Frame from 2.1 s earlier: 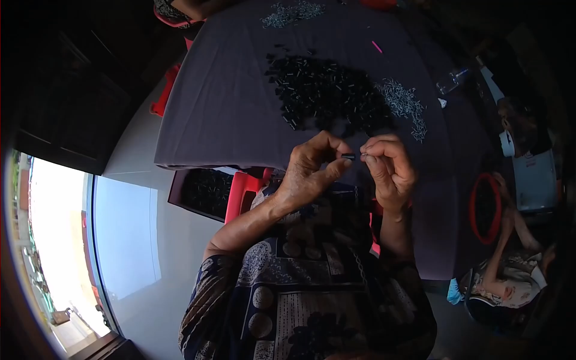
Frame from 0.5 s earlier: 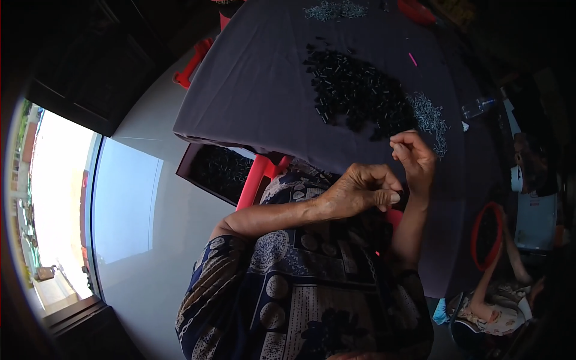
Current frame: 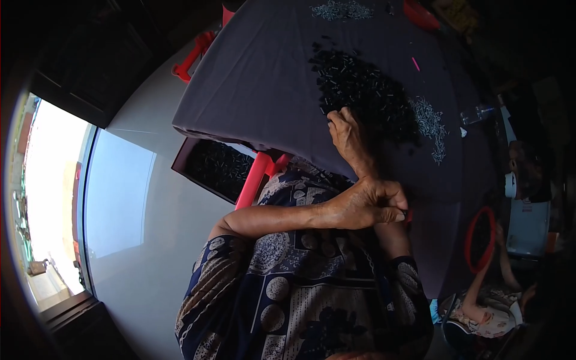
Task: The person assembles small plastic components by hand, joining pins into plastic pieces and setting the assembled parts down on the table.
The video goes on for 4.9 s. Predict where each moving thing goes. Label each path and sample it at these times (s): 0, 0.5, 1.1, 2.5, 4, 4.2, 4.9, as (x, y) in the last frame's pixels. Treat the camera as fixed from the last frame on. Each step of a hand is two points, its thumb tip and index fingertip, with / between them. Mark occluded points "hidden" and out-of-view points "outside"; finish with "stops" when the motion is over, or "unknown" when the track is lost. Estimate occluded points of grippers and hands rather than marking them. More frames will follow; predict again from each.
small black plastic piece: (405, 213) (387, 217) (418, 210) (487, 165) (490, 182) (490, 182) (481, 183)
left hand: (410, 226)/(413, 218) (390, 229)/(391, 224) (420, 223)/(420, 219) (489, 176)/(485, 174) (488, 193)/(487, 192) (489, 192)/(488, 191) (480, 195)/(479, 193)
right hand: (340, 129)/(339, 122) (356, 137)/(351, 123) (383, 131)/(380, 127) (493, 165)/(494, 162) (486, 171)/(486, 169) (481, 168)/(483, 168) (483, 176)/(483, 172)

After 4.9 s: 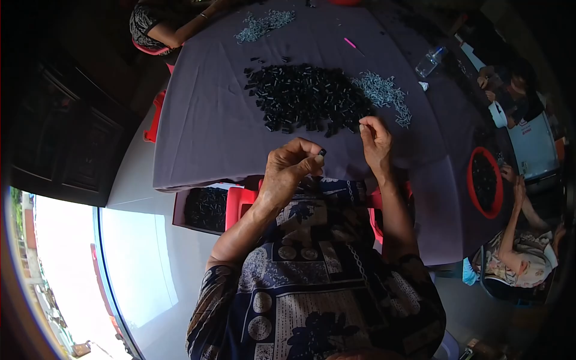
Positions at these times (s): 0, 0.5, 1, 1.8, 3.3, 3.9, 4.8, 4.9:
small black plastic piece: (322, 152) (331, 140) (341, 137) (305, 146) (297, 170) (311, 167) (286, 163) (284, 164)
small black plastic piece: hidden hidden (376, 122) (325, 132) hidden hidden (305, 151) (304, 149)
left hand: (326, 168)/(327, 165) (336, 155)/(337, 153) (345, 152)/(345, 150) (308, 159)/(308, 156) (297, 179)/(302, 174) (311, 180)/(315, 174) (290, 176)/(291, 171) (287, 176)/(289, 172)
right hand: (369, 133)/(368, 128) (388, 127)/(386, 125) (384, 127)/(382, 123) (339, 133)/(338, 127) (312, 173)/(310, 174) (327, 171)/(324, 168) (314, 160)/(310, 151) (313, 160)/(310, 150)

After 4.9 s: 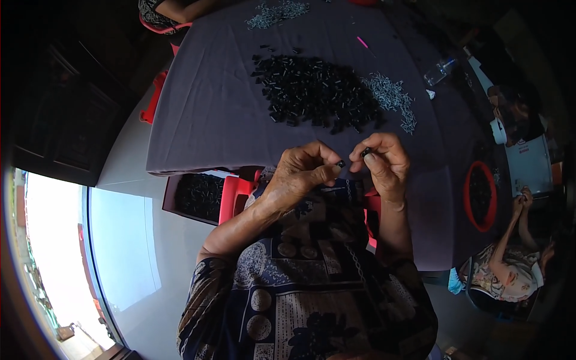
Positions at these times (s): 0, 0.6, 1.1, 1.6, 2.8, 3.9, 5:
small black plastic piece: (340, 164) (339, 171) (342, 169) (342, 163) hidden (194, 138) (205, 109)
small black plastic piece: (365, 151) (346, 167) (346, 167) (346, 159) hidden hidden (208, 107)
left hand: (344, 178)/(344, 173) (323, 185)/(325, 181) (344, 188)/(346, 183) (359, 184)/(359, 179) (389, 176)/(387, 176) (199, 146)/(197, 146) (335, 105)/(337, 102)
right hand: (374, 164)/(373, 152) (338, 177)/(338, 172) (354, 184)/(352, 179) (373, 189)/(382, 164) (382, 177)/(393, 180) (419, 117)/(419, 115) (427, 115)/(428, 115)

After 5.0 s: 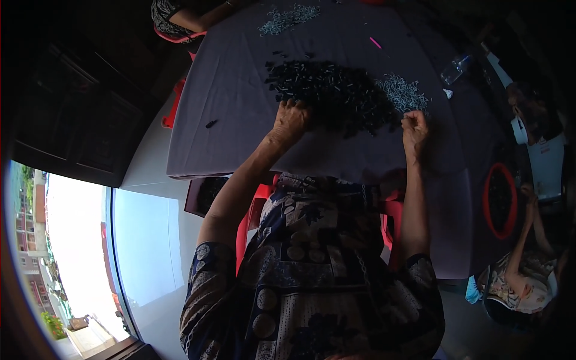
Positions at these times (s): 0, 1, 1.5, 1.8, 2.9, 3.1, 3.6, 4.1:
small black plastic piece: hidden hidden hidden hidden (402, 129) (419, 134) (406, 125) (385, 125)
small metal pin: hidden hidden (408, 121) (409, 108) (405, 133) (421, 138) hidden hidden
left hand: (311, 121)/(314, 118) (309, 163)/(311, 151) (331, 147)/(333, 140) (374, 123)/(375, 123) (408, 136)/(405, 143) (421, 145)/(422, 144) (410, 132)/(409, 140) (391, 135)/(385, 137)
right hand: (411, 122)/(412, 123) (412, 124)/(412, 123) (417, 125)/(417, 124) (418, 119)/(416, 114) (410, 144)/(410, 131) (426, 148)/(426, 135) (417, 139)/(416, 125) (396, 143)/(396, 126)

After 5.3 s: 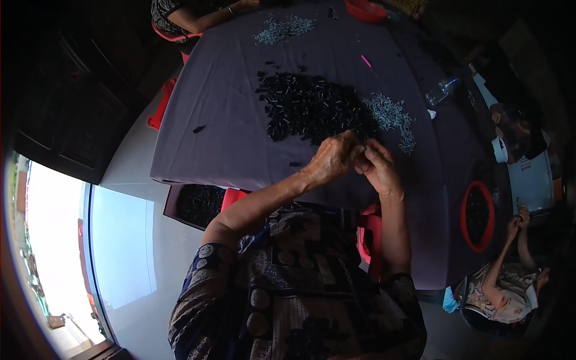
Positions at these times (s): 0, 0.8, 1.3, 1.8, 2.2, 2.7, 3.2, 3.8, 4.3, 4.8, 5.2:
small black plastic piece: (362, 146) (352, 138) (379, 143) (353, 153) (375, 148) (364, 141) (331, 159) (259, 196) (289, 199) (283, 210) (293, 241)
small metal pin: hidden (356, 140) (384, 146) (358, 153) (379, 148) (372, 145) (365, 155) (282, 195) (306, 197) (290, 207) (302, 240)
left hand: (368, 156)/(361, 156) (355, 137)/(353, 150) (384, 149)/(380, 156) (358, 155)/(357, 167) (381, 152)/(375, 158) (368, 143)/(363, 152) (337, 156)/(339, 149) (265, 211)/(270, 203) (295, 214)/(299, 204) (292, 227)/(289, 217) (299, 258)/(301, 247)
right hand: (375, 154)/(373, 158) (362, 149)/(363, 148) (390, 151)/(391, 149) (366, 161)/(363, 164) (384, 155)/(382, 160) (379, 153)/(379, 153) (372, 165)/(373, 160) (293, 204)/(294, 202) (319, 207)/(320, 203) (300, 219)/(301, 215) (314, 253)/(318, 251)

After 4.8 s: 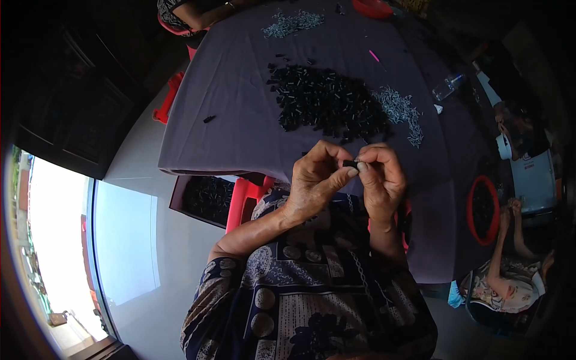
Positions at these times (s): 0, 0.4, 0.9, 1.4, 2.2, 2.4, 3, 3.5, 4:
small black plastic piece: (350, 164) (369, 189) (396, 174) (384, 170) (281, 150) (239, 149) (207, 150) (215, 141) (309, 156)
small black plastic piece: hidden hidden hidden hidden hidden hidden hidden (270, 140) (339, 146)
small metal pin: (357, 161) (378, 188) (414, 175) (388, 170) hidden hidden hidden hidden hidden
left hand: (359, 181)/(356, 171) (374, 208)/(376, 196) (400, 192)/(400, 186) (389, 184)/(387, 179) (282, 160)/(285, 155) (238, 160)/(243, 154) (209, 158)/(211, 153) (218, 153)/(220, 148) (312, 171)/(313, 169)
right hand: (367, 173)/(369, 168) (388, 202)/(395, 197) (423, 187)/(428, 181) (403, 185)/(400, 179) (348, 157)/(345, 155) (320, 160)/(322, 154) (295, 150)/(294, 146) (280, 145)/(280, 144) (350, 154)/(345, 145)

